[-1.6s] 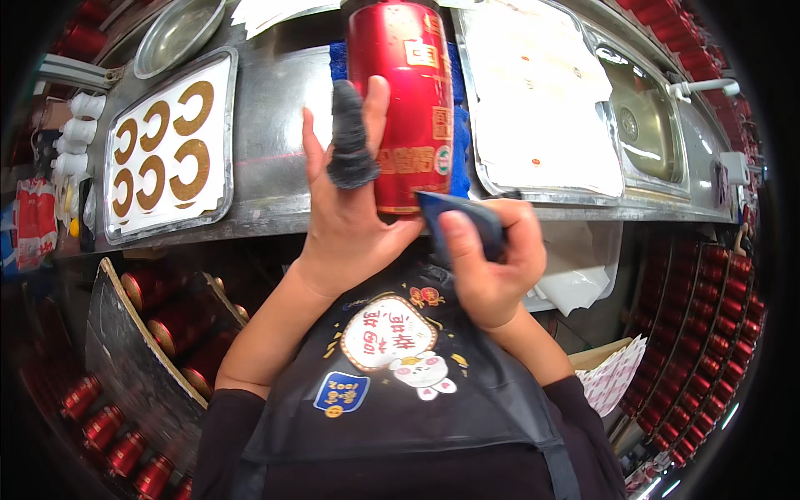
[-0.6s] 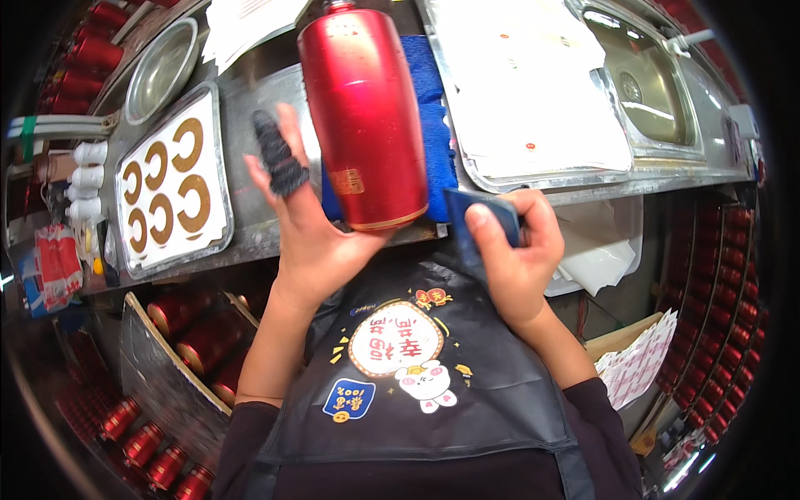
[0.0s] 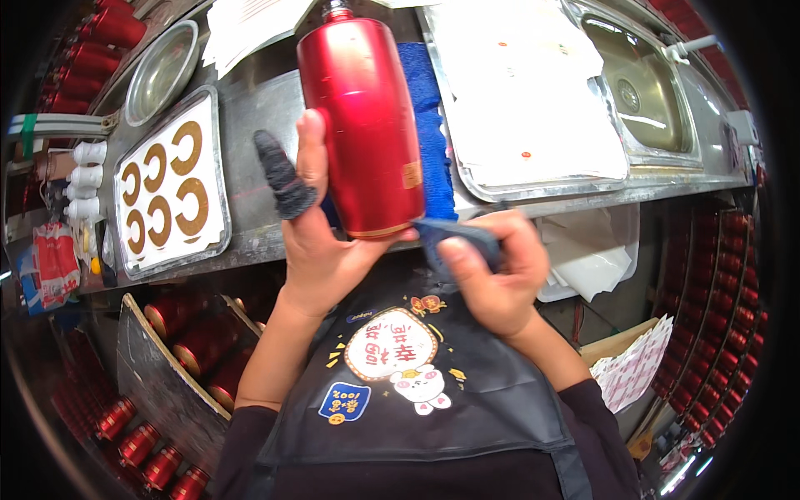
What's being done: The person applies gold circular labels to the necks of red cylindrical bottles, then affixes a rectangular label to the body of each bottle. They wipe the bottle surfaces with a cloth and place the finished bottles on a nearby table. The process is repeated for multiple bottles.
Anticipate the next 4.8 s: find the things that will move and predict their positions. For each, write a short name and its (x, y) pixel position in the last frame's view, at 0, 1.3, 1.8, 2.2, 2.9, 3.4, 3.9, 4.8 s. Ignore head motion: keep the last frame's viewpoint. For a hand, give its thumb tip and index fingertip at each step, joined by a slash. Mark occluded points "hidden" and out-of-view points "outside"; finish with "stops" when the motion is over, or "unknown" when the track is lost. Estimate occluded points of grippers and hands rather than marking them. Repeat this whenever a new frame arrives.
red bottle with gold lettering: (361, 125) (369, 123) (366, 124) (368, 122) (363, 123) (385, 105) (253, 237) outside
dark blue scraper: (458, 245) (396, 4) (452, 187) (484, 171) (465, 242) (441, 176) hidden hidden
left hand: (412, 234)/(319, 120) (398, 227)/(313, 119) (403, 242)/(339, 142) (408, 227)/(339, 132) (390, 248)/(331, 126) outside (21, 259)/(42, 175) outside
right hand: (444, 245)/(465, 235) (374, 8)/outside (436, 159)/(453, 155) (467, 174)/(482, 173) (464, 250)/(468, 216) (396, 209)/(420, 100) (377, 350)/(277, 310) (230, 195)/(173, 192)

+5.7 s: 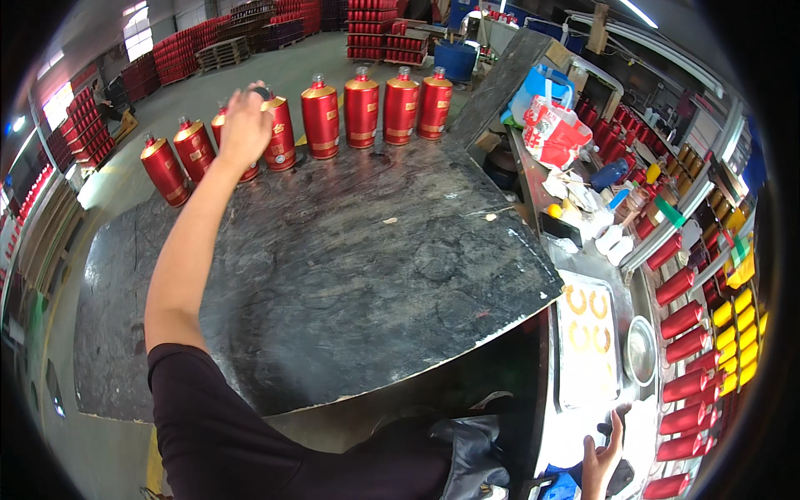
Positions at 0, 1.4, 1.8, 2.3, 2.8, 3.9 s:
plain red bottle: hidden hidden (694, 329) (681, 353) (657, 364) (630, 436)
left hand: (265, 107)/(258, 90) (631, 425)/(642, 422) (695, 339)/(692, 323) (702, 334)/(697, 326) (673, 320)/(675, 333) (631, 444)/(627, 432)
right hand: (590, 446)/(616, 414) outside outside outside outside (596, 446)/(624, 435)

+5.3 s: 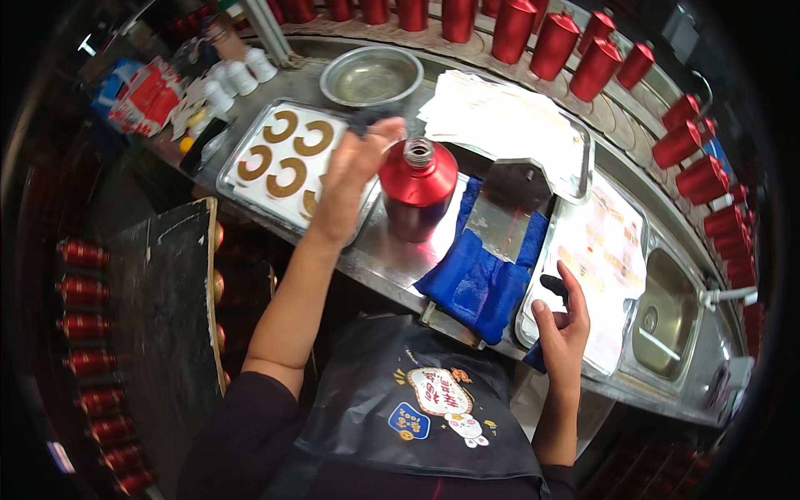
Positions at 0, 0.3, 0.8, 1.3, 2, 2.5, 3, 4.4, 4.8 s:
plain red bottle: (418, 191) (430, 194) (444, 200) stops
dark blue scraper: (536, 356) (517, 357) (526, 323) (525, 317) (472, 324) (415, 329) hidden hidden hidden
gold C-shaped label: (280, 126) (280, 126) (280, 126) (287, 131) (302, 135) (385, 240) (462, 194) (457, 195) (455, 195)
left hand: (384, 140)/(390, 115) (449, 236)/(427, 149) (293, 132)/(281, 125) (266, 132)/(255, 127) (285, 129)/(269, 134) (343, 218)/(329, 177) (422, 197)/(404, 168) (433, 197)/(432, 152) (431, 197)/(432, 151)
right hand: (537, 306)/(561, 264) (515, 304)/(538, 263) (520, 273)/(540, 231) (523, 263)/(541, 225) (375, 274)/(375, 244) (414, 264)/(421, 241) (499, 194)/(507, 133) (469, 207)/(514, 155) (469, 207)/(512, 153)

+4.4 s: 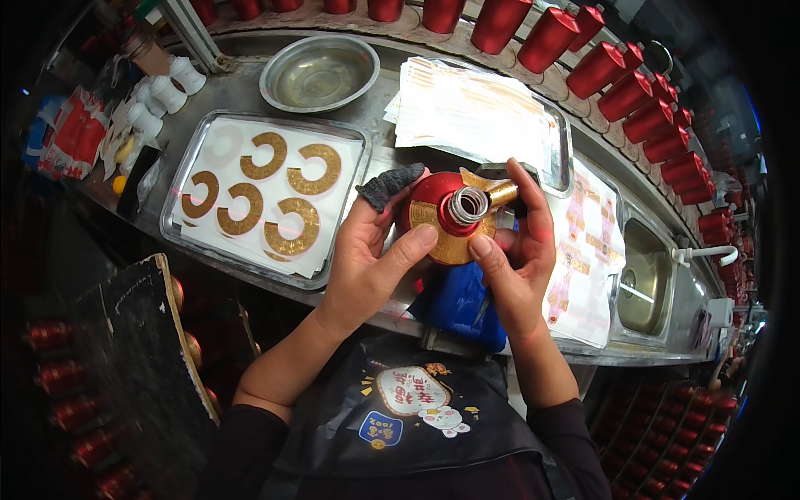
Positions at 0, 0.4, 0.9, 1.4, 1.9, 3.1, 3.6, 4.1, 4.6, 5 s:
plain red bottle: (444, 221) (443, 222) (444, 220) (446, 220) (446, 223) (425, 212) (431, 226) (433, 231) (432, 243) (421, 244)
dark blue scraper: hidden hidden hidden hidden hidden (486, 276) (494, 283) (495, 292) (503, 299) hidden
gold C-shaped label: (458, 225) (456, 226) (456, 225) (457, 224) (457, 221) (440, 213) (443, 223) (441, 230) (434, 242) (429, 244)
left hand: (431, 232)/(418, 171) (430, 233)/(419, 171) (438, 236)/(421, 174) (440, 234)/(423, 176) (439, 288)/(418, 217) (455, 257)/(411, 193) (456, 281)/(430, 171) (439, 279)/(437, 177) (428, 303)/(449, 189) (441, 264)/(441, 190)
right hand: (472, 237)/(511, 165) (472, 237)/(510, 165) (470, 242)/(508, 163) (468, 239)/(511, 162) (465, 243)/(514, 162) (468, 207)/(483, 139) (471, 224)/(490, 148) (474, 232)/(493, 152) (487, 236)/(506, 165) (456, 244)/(461, 202)

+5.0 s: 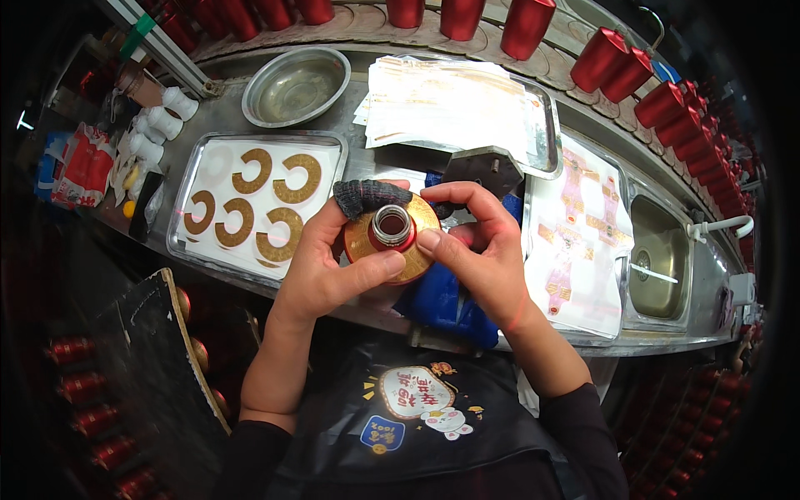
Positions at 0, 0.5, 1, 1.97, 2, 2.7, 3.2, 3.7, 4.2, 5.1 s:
plain red bottle: (390, 241) (391, 241) (391, 239) (396, 240) (396, 240) (396, 239) (407, 233) (416, 228) (416, 226) (409, 227)
dark blue scraper: hidden hidden hidden (470, 246) (482, 228) (442, 245) (428, 265) (411, 289) (424, 281) (420, 256)
gold C-shaped label: (391, 240) (392, 240) (392, 239) (397, 239) (398, 240) (397, 237) (412, 227) (420, 222) stops
left hand: (398, 259)/(398, 185) (402, 262)/(399, 193) (402, 265)/(400, 194) (396, 270)/(396, 191) (395, 270)/(396, 191) (406, 306)/(401, 188) (435, 270)/(398, 193) (449, 259)/(396, 196) (452, 256)/(383, 188) (431, 262)/(391, 185)
right hand: (424, 238)/(429, 195) (412, 257)/(422, 202) (413, 267)/(424, 207) (473, 215)/(491, 191) (472, 214)/(489, 192) (464, 280)/(467, 277) (441, 309)/(428, 297) (437, 316)/(414, 308) (443, 291)/(430, 281) (440, 275)/(425, 267)

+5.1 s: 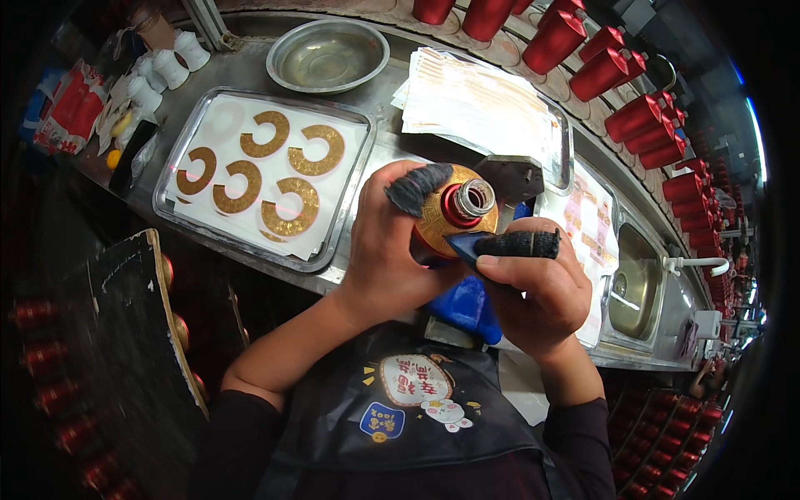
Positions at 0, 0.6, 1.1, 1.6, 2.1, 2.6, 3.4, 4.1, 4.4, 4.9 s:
plain red bottle: (450, 217) (455, 225) (435, 222) (427, 221) (438, 224) (439, 220) (444, 225) (446, 224) (446, 217) (450, 212)
dark blue scraper: (472, 247) (474, 254) (454, 279) (504, 238) (495, 168) (515, 210) (507, 166) (505, 153) (512, 211) (459, 276)
gold C-shaped label: (456, 212) (460, 220) (438, 221) (427, 220) (438, 224) (439, 219) (445, 225) (450, 225) (449, 216) (456, 208)
left hand: (461, 255)/(444, 173) (464, 264)/(444, 173) (465, 260)/(420, 191) (447, 268)/(426, 179) (432, 292)/(455, 183) (451, 273)/(442, 178) (439, 290)/(451, 180) (443, 290)/(450, 180) (447, 274)/(448, 178) (460, 257)/(447, 175)
right hand: (483, 269)/(485, 259) (482, 278)/(489, 265) (453, 308)/(460, 289) (488, 231)/(508, 212) (489, 165)/(500, 147) (504, 212)/(516, 197) (491, 170)/(498, 152) (478, 146)/(480, 133) (507, 222)/(511, 204) (474, 286)/(471, 281)

